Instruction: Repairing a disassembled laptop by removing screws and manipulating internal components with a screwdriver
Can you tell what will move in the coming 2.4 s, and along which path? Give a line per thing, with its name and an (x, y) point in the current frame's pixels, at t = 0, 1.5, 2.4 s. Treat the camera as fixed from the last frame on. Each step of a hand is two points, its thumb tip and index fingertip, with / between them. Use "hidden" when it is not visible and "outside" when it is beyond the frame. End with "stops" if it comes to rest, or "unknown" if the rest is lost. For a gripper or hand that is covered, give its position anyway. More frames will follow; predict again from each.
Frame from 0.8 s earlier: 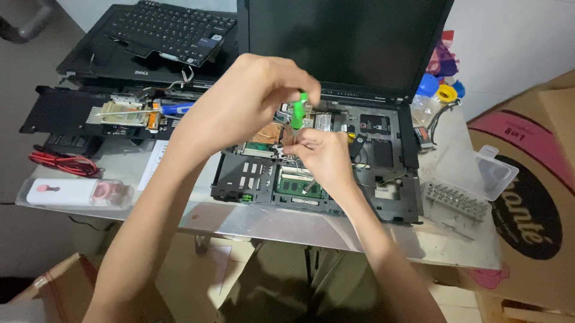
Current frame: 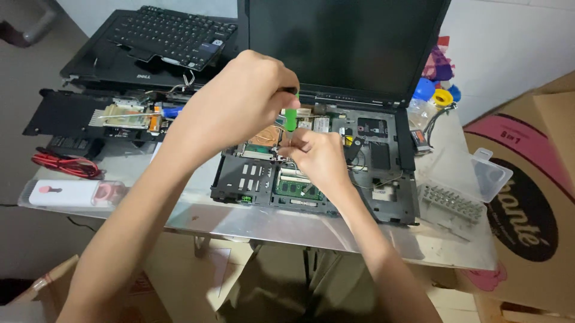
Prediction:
left hand: (286, 102)/(280, 99) (289, 101)/(272, 107) (306, 102)/(295, 104)
right hand: (285, 152)/(286, 150) (285, 149)/(281, 140) (336, 126)/(323, 129)

